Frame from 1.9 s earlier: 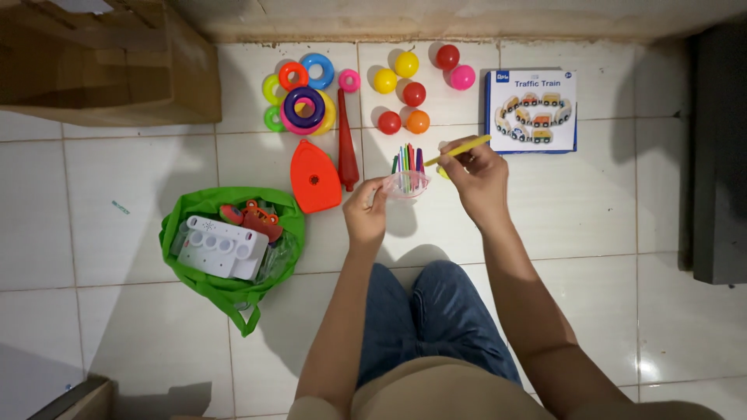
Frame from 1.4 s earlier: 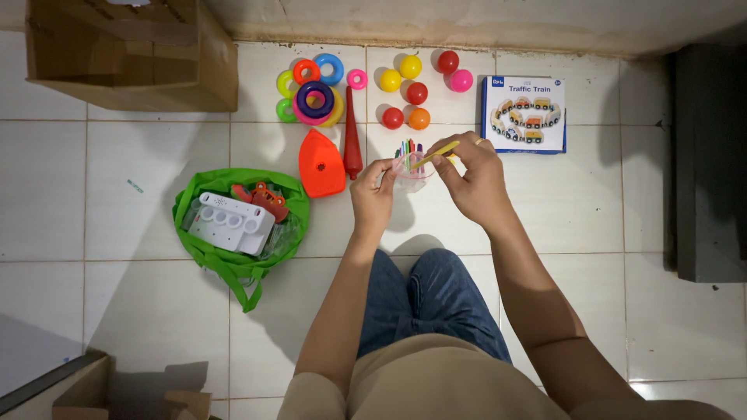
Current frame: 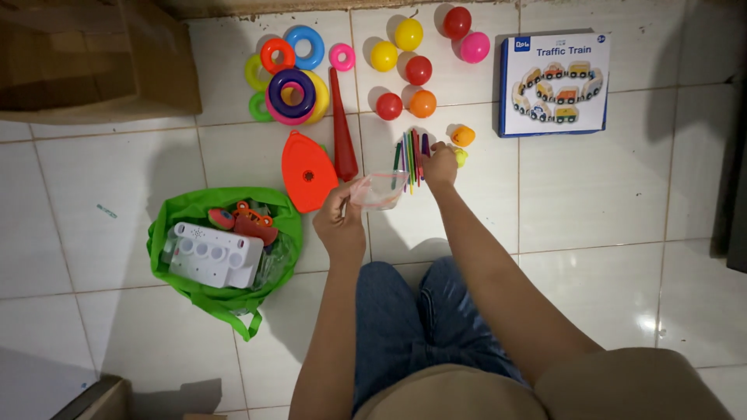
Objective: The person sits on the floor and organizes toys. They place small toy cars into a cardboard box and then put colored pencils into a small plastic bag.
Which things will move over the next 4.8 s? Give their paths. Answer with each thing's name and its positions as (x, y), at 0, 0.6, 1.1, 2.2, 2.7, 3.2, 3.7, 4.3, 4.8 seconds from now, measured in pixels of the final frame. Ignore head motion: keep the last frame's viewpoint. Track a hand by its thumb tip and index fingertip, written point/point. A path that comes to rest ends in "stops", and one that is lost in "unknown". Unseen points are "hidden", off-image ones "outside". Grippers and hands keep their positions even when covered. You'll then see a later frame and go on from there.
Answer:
small clear zip bag: (378, 191) (382, 189) (386, 193) (414, 230) (419, 240) (403, 217) (391, 206) (392, 198) (406, 202)
red flat stick: (420, 155) (427, 143) (428, 149) outside outside (413, 337) (395, 239) (403, 191) (424, 240)
magenta flat stick: hidden hidden hidden hidden (420, 161) (420, 161) (420, 161) (420, 155) (448, 160)
left hand: (362, 190)/(360, 182) (365, 190)/(364, 183) (368, 191)/(366, 186) (395, 227)/(391, 219) (401, 232)/(398, 224) (383, 216)/(383, 210) (369, 204)/(370, 197) (373, 195)/(374, 188) (384, 201)/(386, 194)
right hand: (421, 156)/(433, 149) (423, 159)/(425, 156) (428, 158)/(428, 156) (458, 247)/(460, 235) (448, 256)/(451, 239) (467, 175)/(462, 171) (433, 158)/(434, 153) (427, 170)/(430, 161) (445, 166)/(444, 164)

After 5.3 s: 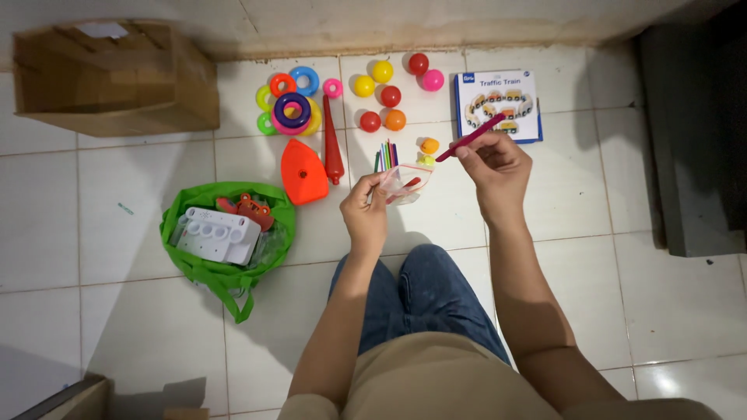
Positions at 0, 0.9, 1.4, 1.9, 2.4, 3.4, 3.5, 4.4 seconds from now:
small clear zip bag: (404, 184) (414, 223) (415, 226) (409, 219) (382, 199) (367, 185) (367, 185) (374, 185)
red flat stick: (410, 184) (412, 233) (413, 235) (412, 224) hidden hidden hidden hidden
magenta flat stick: (470, 138) (472, 290) (470, 291) (444, 274) (377, 192) (371, 145) stops
left hand: (384, 180)/(385, 176) (400, 216)/(399, 210) (400, 218)/(401, 214) (390, 213)/(391, 208) (362, 197)/(361, 193) (356, 182)/(354, 179) stops
right hand: (461, 150)/(467, 146) (436, 224)/(442, 215) (435, 229)/(440, 218) (433, 216)/(430, 205) (428, 173)/(422, 168) (406, 183)/(408, 180) stops

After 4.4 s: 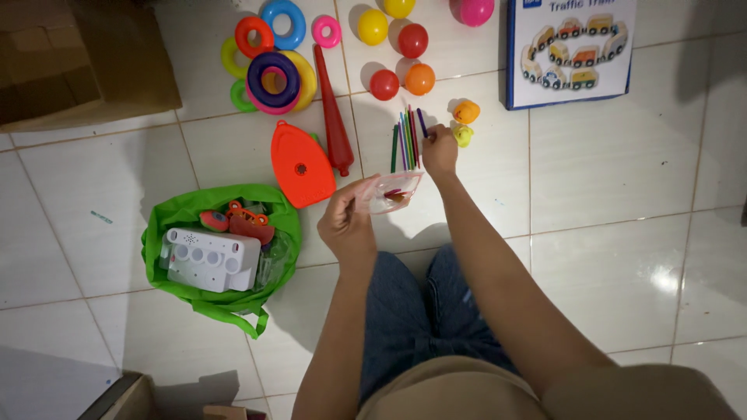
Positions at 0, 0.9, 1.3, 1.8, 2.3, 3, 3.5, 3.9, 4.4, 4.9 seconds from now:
small clear zip bag: (391, 192) (419, 237) (425, 249) (409, 233) (358, 198) (364, 177) (359, 177) (366, 188) (419, 236) (415, 238)
dark purple flat stick: (423, 125) outside outside outside (349, 232) (358, 175) (356, 181) (368, 223) (437, 321) hidden
dark green flat stick: (394, 148) (394, 148) (394, 148) (394, 148) (394, 148) (390, 127) (399, 134) (417, 148) (443, 271) (428, 264)
left hand: (369, 189)/(368, 184) (397, 236)/(398, 226) (397, 245)/(398, 236) (388, 229)/(390, 222) (336, 201)/(336, 194) (347, 179)/(343, 173) (339, 180)/(336, 175) (345, 192)/(344, 185) (395, 232)/(395, 226) (392, 231)/(392, 225)
right hand: (426, 138)/(430, 132) (445, 280)/(455, 270) (453, 303)/(458, 284) (422, 270)/(428, 264) (406, 145)/(398, 131) (387, 164)/(386, 161) (367, 140)/(365, 131) (431, 146)/(433, 139) (458, 270)/(460, 263) (441, 258)/(437, 254)

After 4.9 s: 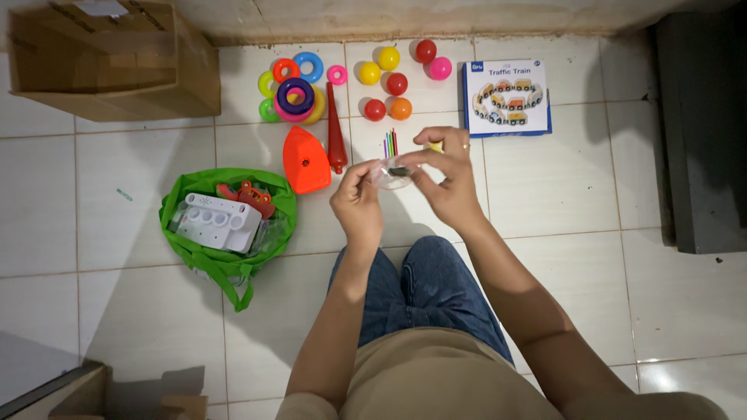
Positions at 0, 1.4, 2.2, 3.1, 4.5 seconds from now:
small clear zip bag: (392, 175) (372, 159) (398, 168) (416, 200) (377, 166)
dark green flat stick: (399, 171) (375, 158) (399, 169) hidden hidden
thin dark brown stick: (396, 142) (402, 142) (458, 140) (435, 208) hidden
left hand: (376, 168)/(376, 164) (354, 156)/(356, 149) (376, 167)/(376, 162) (398, 195)/(398, 189) (356, 166)/(360, 158)
right hand: (409, 169)/(405, 160) (405, 154)/(406, 153) (450, 148)/(459, 137) (442, 200)/(464, 173) (402, 167)/(403, 165)

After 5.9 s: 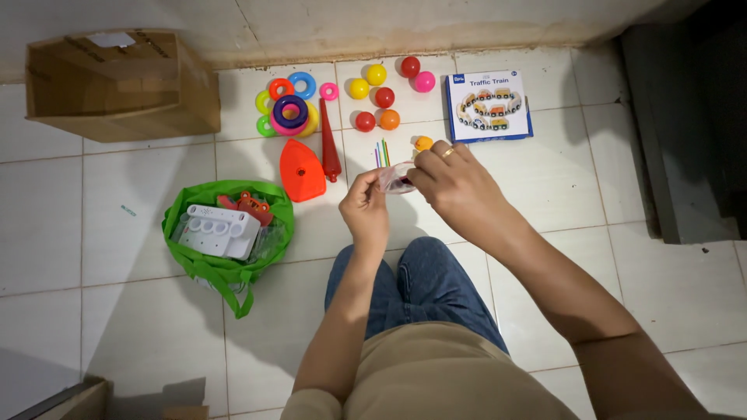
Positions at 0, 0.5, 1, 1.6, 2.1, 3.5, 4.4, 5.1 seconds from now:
small clear zip bag: (396, 180) (391, 184) (371, 177) (372, 170) (371, 170) (389, 182) (369, 168) (372, 168)
thin green stick: (386, 153) (386, 153) (386, 153) (390, 159) (401, 143) (398, 180) (374, 154) (376, 154)
left hand: (380, 180)/(383, 171) (372, 183)/(373, 177) (353, 177)/(352, 171) (356, 169)/(356, 163) (355, 170)/(356, 164) (367, 183)/(368, 178) (355, 167)/(354, 160) (357, 165)/(358, 158)
right hand: (426, 189)/(414, 173) (417, 177)/(410, 164) (401, 166)/(403, 161) (392, 178)/(395, 171) (403, 163)/(403, 157) (431, 134)/(432, 127) (397, 181)/(400, 171) (395, 177)/(398, 172)

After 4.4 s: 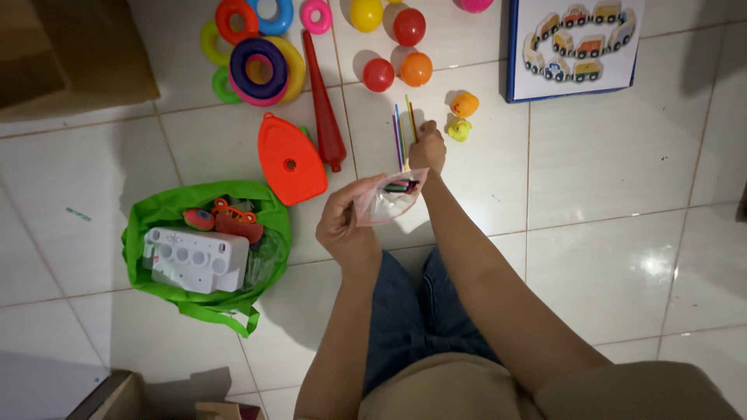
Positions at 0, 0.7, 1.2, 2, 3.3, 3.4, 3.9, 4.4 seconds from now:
small clear zip bag: (389, 197) (393, 199) (408, 210) (436, 248) (368, 216) (368, 217) (370, 217) (409, 225)
thin green stick: (397, 188) (401, 192) (422, 241) hidden hidden hidden hidden hidden
thin orange-red stick: (414, 123) (412, 121) (466, 176) outside (375, 210) (374, 211) (378, 218) hidden
thin lime green stick: (410, 119) (410, 119) (410, 119) (410, 119) (409, 118) (407, 122) (418, 116) (542, 229)
left hand: (368, 194)/(367, 186) (371, 192)/(372, 185) (376, 211)/(383, 203) (415, 245)/(417, 235) (349, 212)/(345, 206) (350, 212)/(345, 206) (346, 216)/(345, 208) (378, 227)/(378, 220)
right hand: (419, 145)/(423, 130) (417, 141)/(420, 132) (451, 157)/(450, 148) (472, 327)/(494, 335) (424, 131)/(423, 115) (423, 134)/(424, 115) (419, 140)/(422, 137) (486, 240)/(497, 233)

